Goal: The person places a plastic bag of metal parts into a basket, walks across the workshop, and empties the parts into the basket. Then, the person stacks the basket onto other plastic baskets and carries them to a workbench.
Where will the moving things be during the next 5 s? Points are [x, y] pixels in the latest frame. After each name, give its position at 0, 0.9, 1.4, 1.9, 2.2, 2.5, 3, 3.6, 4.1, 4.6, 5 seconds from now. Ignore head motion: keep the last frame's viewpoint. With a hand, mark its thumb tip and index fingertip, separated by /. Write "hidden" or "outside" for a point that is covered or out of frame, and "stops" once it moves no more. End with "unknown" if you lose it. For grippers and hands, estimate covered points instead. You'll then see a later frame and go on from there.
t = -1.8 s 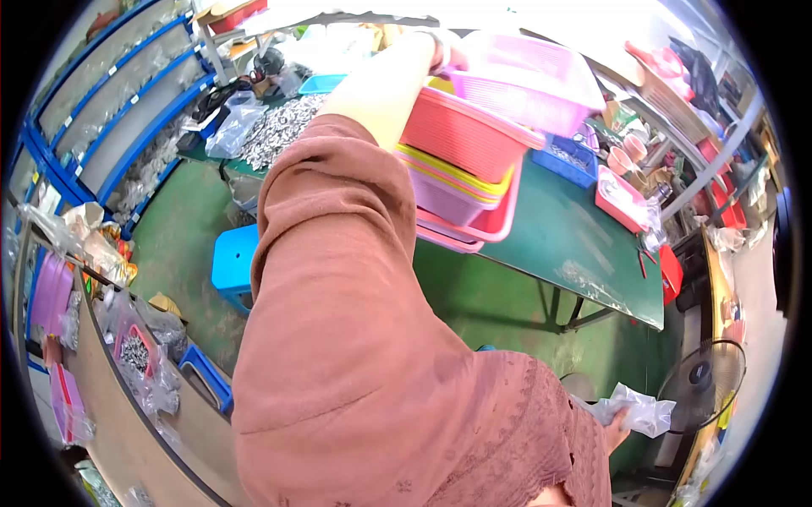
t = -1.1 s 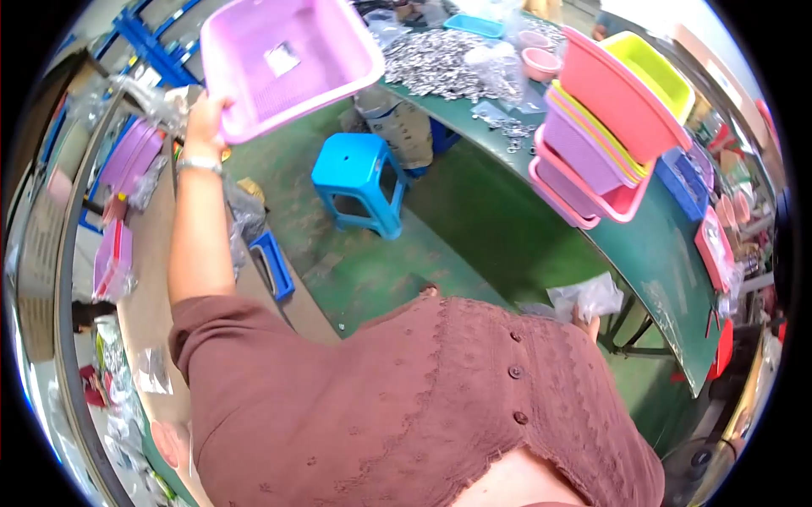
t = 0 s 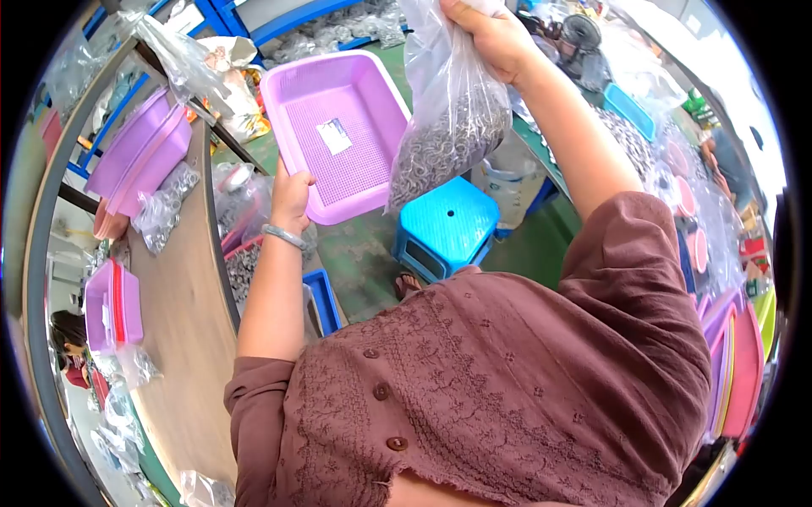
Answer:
purple plastic basket: [337, 132] [369, 36] [344, 2] outside outside outside outside outside [604, 2] [647, 25] [677, 47]
clear plastic bag for metal parts: [450, 114] [367, 36] [368, 3] outside outside outside outside outside [608, 3] [649, 22] [679, 45]
left hand: [311, 178]/[305, 145] [341, 43]/[348, 33] [321, 10]/[327, 5] outside outside outside outside outside outside/[599, 0] [639, 17]/[643, 23] [669, 41]/[672, 45]
right hand: outside [356, 22]/[369, 21] outside/[378, 1] outside outside outside outside outside [611, 7]/[612, 9] [654, 26]/[654, 28] [682, 49]/[681, 50]

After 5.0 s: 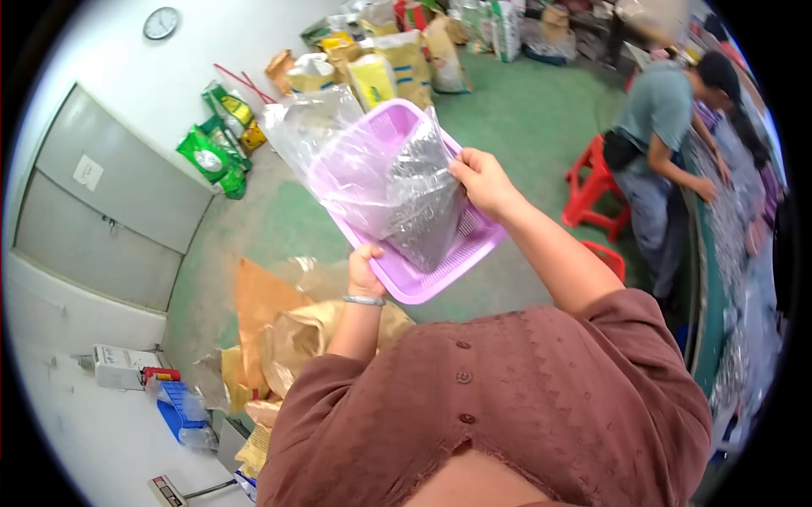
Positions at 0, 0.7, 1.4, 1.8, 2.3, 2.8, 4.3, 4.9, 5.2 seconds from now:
purple plastic basket: [406, 200] [271, 138] [220, 128] [209, 108] [211, 88] [223, 70] [267, 54] [275, 51] [279, 53]
clear plastic bag for metal parts: [383, 184] [261, 119] [213, 128] [204, 106] [209, 85] [222, 68] [266, 53] [275, 51] [278, 53]
brown paper sack: [280, 70] [280, 70] [280, 70] [280, 70] [280, 70] [280, 70] [289, 57] [287, 44] [287, 44]
left hand: [379, 249]/[389, 228] [263, 161]/[263, 158] [213, 141]/[213, 140] [203, 115]/[203, 115] [205, 93]/[206, 93] [215, 77]/[217, 76] [259, 55]/[261, 56] [269, 54]/[271, 54] [272, 46]/[269, 44]
right hand: [451, 166]/[453, 176] [277, 106]/[280, 108] [337, 86]/[339, 88] [331, 88]/[332, 89] [292, 62]/[293, 62] [279, 63]/[282, 63] [288, 57]/[289, 57] [283, 49]/[284, 51] [286, 50]/[287, 51]

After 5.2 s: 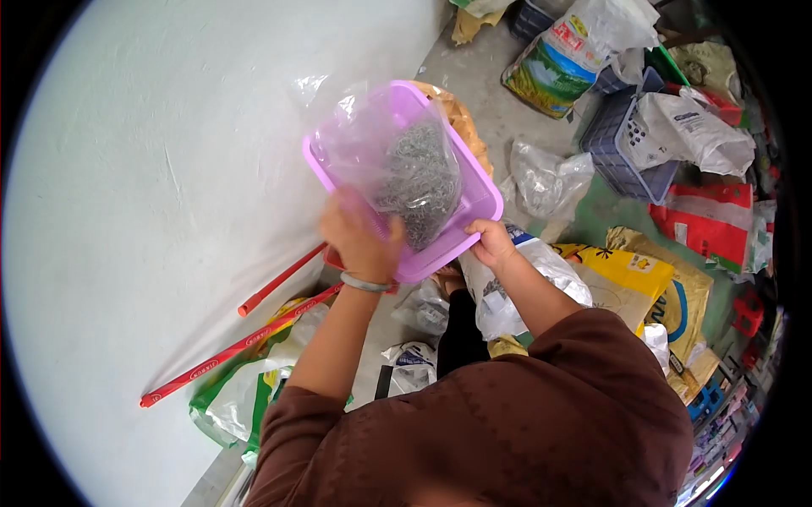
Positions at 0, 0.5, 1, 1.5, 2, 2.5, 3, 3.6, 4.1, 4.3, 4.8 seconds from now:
purple plastic basket: [403, 180] [412, 184] [429, 193] [386, 194] [358, 187] [366, 176] [366, 174] [363, 177] [361, 184] stops
clear plastic bag for metal parts: [393, 165] [413, 162] [437, 183] [412, 205] [362, 191] [370, 175] [370, 176] [360, 224] [348, 196] [352, 199] [346, 213]
left hand: [389, 215]/[355, 187] [451, 197]/[445, 197] [460, 234]/[457, 237] [414, 238]/[411, 248] [345, 166]/[348, 178] [373, 180]/[363, 171] [350, 191]/[348, 194] [318, 222]/[321, 236] [288, 154]/[290, 167] [296, 167]/[299, 174] [284, 176]/[282, 180]
right hand: [469, 228]/[466, 211] [465, 234]/[466, 211] [483, 252]/[484, 229] [449, 247]/[448, 223] [396, 240]/[403, 227] [385, 232]/[404, 214] [388, 231]/[409, 215] [396, 232]/[409, 217] [395, 236]/[407, 215] [392, 234]/[408, 213] [386, 242]/[409, 213]

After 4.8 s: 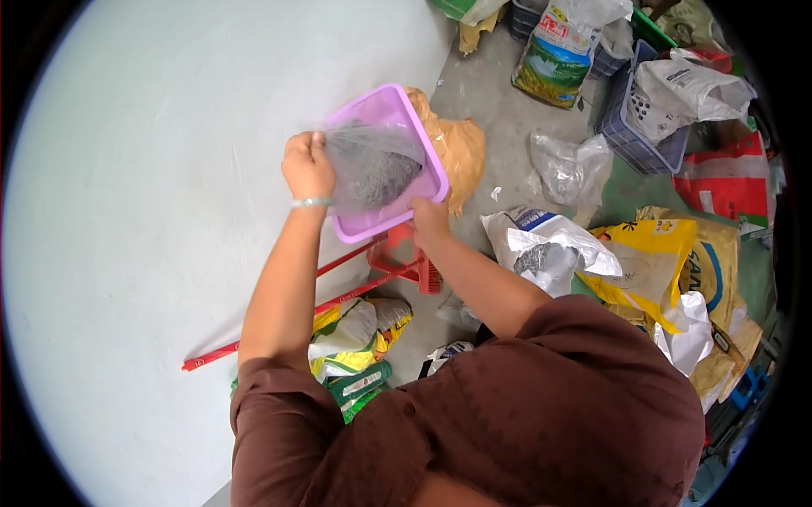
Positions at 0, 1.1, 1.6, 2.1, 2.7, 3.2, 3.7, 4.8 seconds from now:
purple plastic basket: [383, 162] [388, 165] [385, 166] [388, 161] [388, 159] [385, 158] [376, 146] [385, 156]
clear plastic bag for metal parts: [368, 167] [359, 173] [354, 177] [355, 175] [344, 179] [343, 182] [345, 171] [322, 196]
left hand: [323, 141]/[322, 146] [294, 150]/[298, 157] [291, 147]/[294, 153] [294, 160]/[295, 168] [267, 170]/[274, 176] [265, 170]/[270, 176] [281, 179]/[280, 184] [246, 197]/[247, 203]
right hand: [410, 208]/[428, 186] [421, 202]/[427, 183] [413, 208]/[426, 185] [417, 206]/[426, 189] [416, 200]/[427, 180] [413, 202]/[431, 178] [381, 189]/[384, 182] [405, 197]/[425, 177]

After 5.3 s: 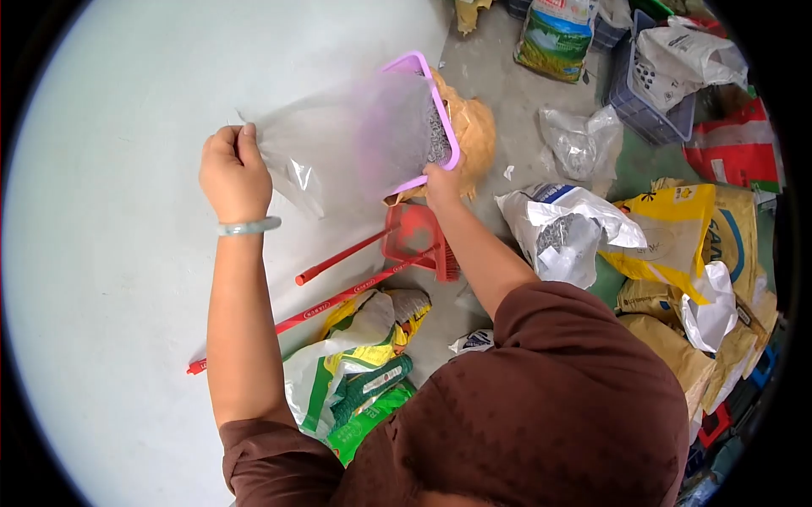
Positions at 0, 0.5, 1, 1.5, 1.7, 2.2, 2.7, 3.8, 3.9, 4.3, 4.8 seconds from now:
purple plastic basket: [406, 128] [402, 123] [406, 116] [406, 130] [405, 152] [391, 116] [398, 116] [402, 127] stops
clear plastic bag for metal parts: [340, 142] [329, 135] [313, 132] [254, 301] [281, 387] [322, 367] [337, 356] [370, 297] [388, 288] [469, 224] [453, 242]
brown paper sack: [469, 139] [469, 139] [469, 139] [469, 139] [469, 139] [469, 139] [469, 139] [469, 139] [469, 139] [396, 186] [388, 201]
left hand: [246, 131]/[249, 139] [238, 124]/[237, 132] [220, 130]/[221, 134] [196, 356]/[198, 354] [240, 428]/[241, 426] [326, 441]/[325, 442] [350, 434]/[349, 436] [419, 290]/[416, 286] [422, 244]/[417, 245] [412, 193]/[418, 196] [400, 214]/[407, 213]
right hand: [427, 169]/[448, 146] [420, 168]/[441, 149] [427, 158]/[448, 138] [435, 168]/[442, 160] [439, 191]/[447, 172] [422, 157]/[427, 149] [427, 150]/[430, 145] [432, 145]/[441, 132] stops

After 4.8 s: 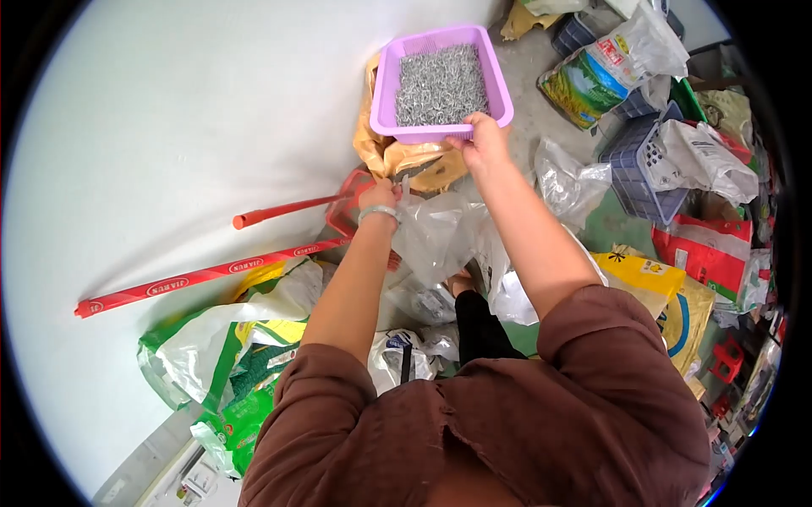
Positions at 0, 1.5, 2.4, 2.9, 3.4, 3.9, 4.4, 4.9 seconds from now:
purple plastic basket: [440, 85] [431, 95] [407, 102] [421, 100] [439, 119] [408, 135] [382, 161] [353, 157]
clear plastic bag for metal parts: [438, 234] [473, 218] [475, 233] [469, 238] [450, 270] [425, 267] [421, 288] [409, 304]
brown paper sack: [406, 157] [390, 160] [392, 177] [397, 178] [398, 191] [483, 156] stops
left hand: [389, 181]/[396, 184] [431, 159]/[433, 159] [416, 182]/[429, 186] [415, 185]/[424, 184] [405, 201]/[417, 217] [332, 180]/[363, 186] [343, 240]/[351, 243] [333, 259]/[332, 254]
right hand: [467, 119]/[473, 111] [459, 113]/[482, 107] [432, 109]/[467, 104] [446, 116]/[477, 105] [471, 151]/[491, 139] [443, 174]/[448, 162] [444, 199]/[438, 188] [445, 219]/[431, 157]

